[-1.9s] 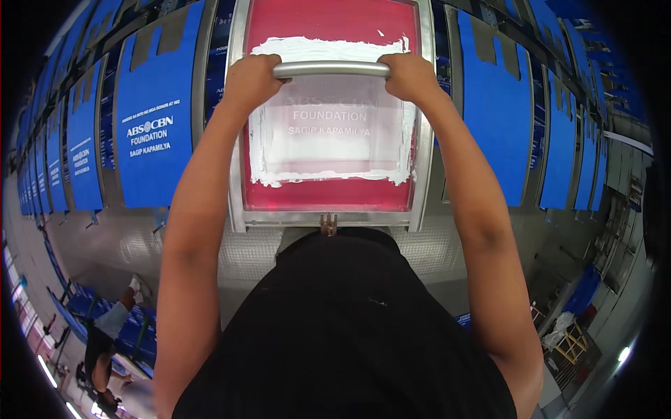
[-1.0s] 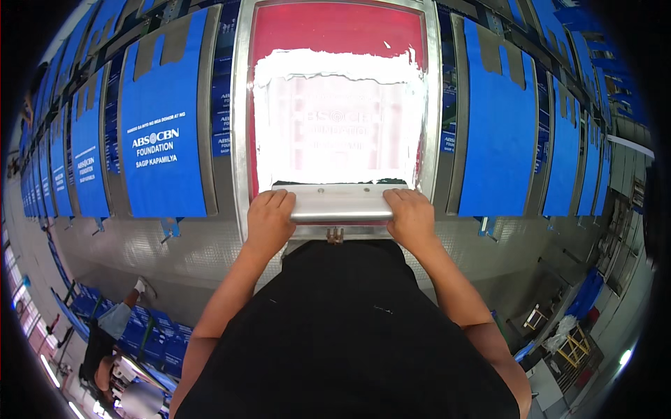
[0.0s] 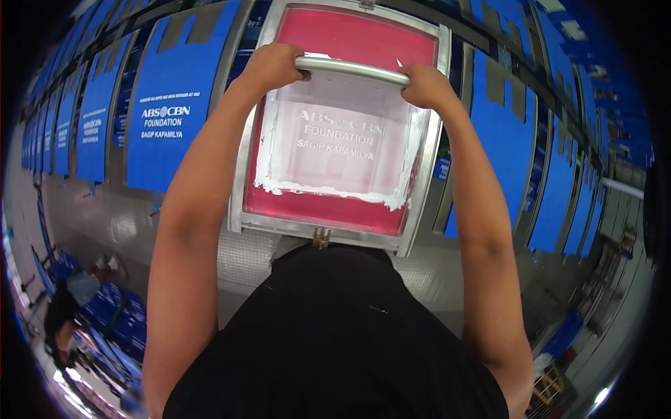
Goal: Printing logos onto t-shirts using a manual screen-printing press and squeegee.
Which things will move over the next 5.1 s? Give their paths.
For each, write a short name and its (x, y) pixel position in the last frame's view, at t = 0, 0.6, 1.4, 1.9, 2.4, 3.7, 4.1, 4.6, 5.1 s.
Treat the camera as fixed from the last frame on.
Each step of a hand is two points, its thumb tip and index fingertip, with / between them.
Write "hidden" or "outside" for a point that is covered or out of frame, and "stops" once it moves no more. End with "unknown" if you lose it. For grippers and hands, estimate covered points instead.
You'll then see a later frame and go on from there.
metal squeegee: (351, 70) (340, 50) (326, 197) (328, 158) (469, 202) (485, 193) (485, 194) (488, 238) (489, 173)
metal printing screen frame with red mesh: (341, 128) (342, 125) (343, 124) (335, 126) (470, 172) (487, 179) (488, 180) (491, 175) (491, 175)
left hand: (304, 78)/(297, 62) (326, 250)/(322, 258) (322, 241)/(312, 254) (222, 158)/(216, 153) (385, 188)/(370, 172) (430, 187)/(409, 173) (425, 185)/(407, 172) (467, 229)/(472, 217) (458, 174)/(469, 159)
right hand: (414, 89)/(400, 74) (393, 67)/(383, 49) (386, 211)/(386, 192) (384, 172)/(389, 161) (508, 225)/(508, 212) (519, 209)/(519, 197) (518, 213)/(517, 201) (510, 247)/(508, 236) (510, 187)/(510, 176)

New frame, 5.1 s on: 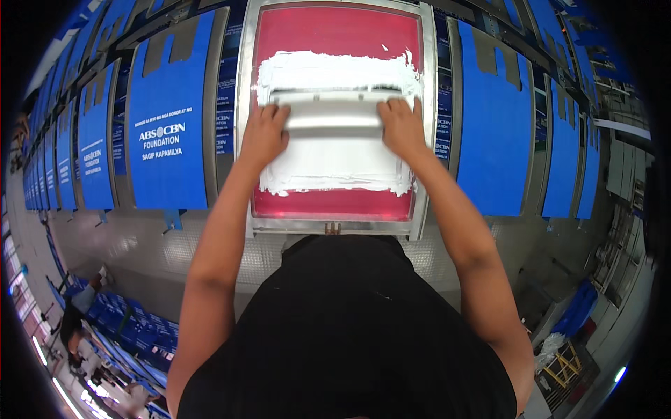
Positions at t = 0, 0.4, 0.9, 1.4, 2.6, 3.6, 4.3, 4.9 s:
metal squeegee: (334, 115) (341, 203) (340, 131) (338, 187) (339, 136) (327, 44) (324, 72) (328, 181)
left hand: (281, 131)/(286, 109) (290, 213)/(292, 194) (286, 143)/(289, 123) (283, 196)/(289, 180) (284, 150)/(287, 130) (276, 72)/(251, 48) (342, 243)/(341, 254) (332, 231)/(330, 241)
right hand: (392, 124)/(384, 109) (400, 208)/(396, 196) (399, 144)/(391, 127) (397, 191)/(387, 173) (400, 147)/(390, 133) (410, 54)/(395, 41) (382, 90)/(364, 72) (398, 192)/(399, 171)

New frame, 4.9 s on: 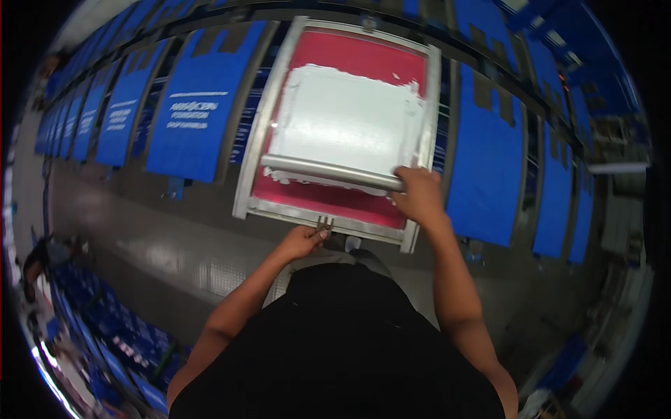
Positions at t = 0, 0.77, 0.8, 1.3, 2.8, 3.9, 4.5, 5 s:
metal squeegee: (333, 174) (350, 149) (354, 148) (413, 172) (400, 194) (394, 204) stops
metal printing screen frame with red mesh: (346, 128) (346, 130) (349, 129) (409, 140) (402, 143) stops
left hand: (327, 232)/(322, 244) (255, 150)/(248, 145) (256, 148)/(252, 144) (322, 163)/(313, 154) (356, 186)/(358, 174) (348, 202)/(356, 189) (345, 199)/(355, 186) (347, 206)/(356, 191)
right hand: (394, 194)/(397, 175) (411, 168)/(414, 160) (413, 169)/(415, 161) (463, 193)/(466, 182) (445, 215)/(438, 202) (438, 222)/(433, 205) (437, 217)/(431, 201) (440, 223)/(432, 209)

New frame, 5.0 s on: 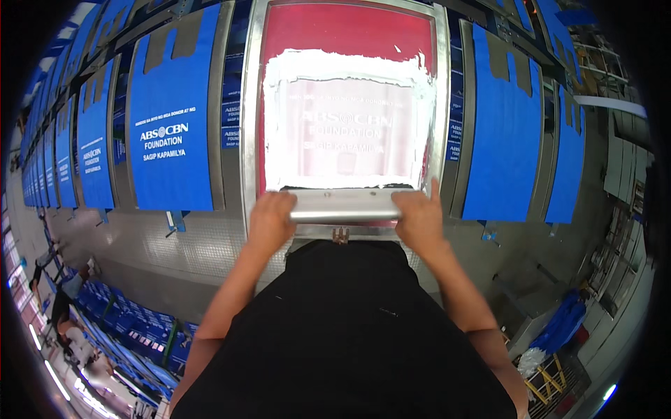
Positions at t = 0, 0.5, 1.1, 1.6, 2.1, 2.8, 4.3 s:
metal squeegee: (345, 206) (344, 181) (344, 198) (343, 60) (334, 47) (332, 208) (497, 175)
metal printing screen frame with red mesh: (347, 120) (347, 120) (347, 120) (347, 120) (344, 117) (347, 115) (501, 154)
left hand: (288, 214)/(293, 197) (280, 190)/(286, 171) (284, 205)/(290, 188) (296, 74)/(284, 61) (346, 246)/(344, 252) (346, 240)/(341, 252) (430, 189)/(417, 176)
right hand: (408, 215)/(396, 199) (412, 191)/(400, 174) (410, 206)/(399, 187) (412, 72)/(398, 57) (397, 58)/(381, 41) (384, 219)/(373, 200) (534, 192)/(532, 182)

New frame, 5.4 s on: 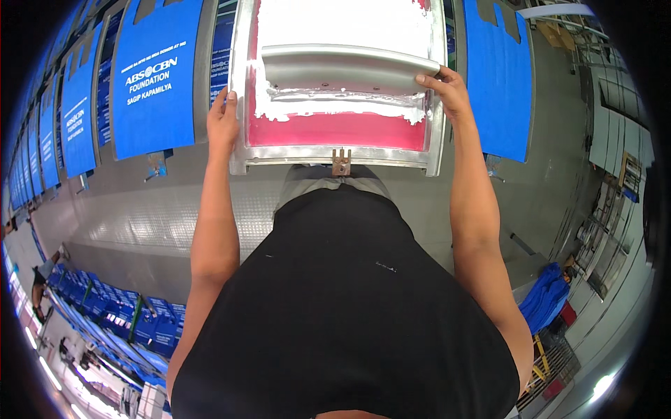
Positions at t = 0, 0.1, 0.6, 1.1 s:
metal squeegee: (349, 67) (348, 65) (341, 107) (339, 17)
metal printing screen frame with red mesh: (342, 54) (342, 53) (344, 40) (344, 40)
left hand: (234, 91)/(228, 87) (233, 90)/(227, 88) (280, 100)/(269, 75) (282, 34)/(288, 17)
right hand: (418, 79)/(420, 69) (416, 78)/(419, 68) (425, 119)/(419, 101) (400, 32)/(391, 18)

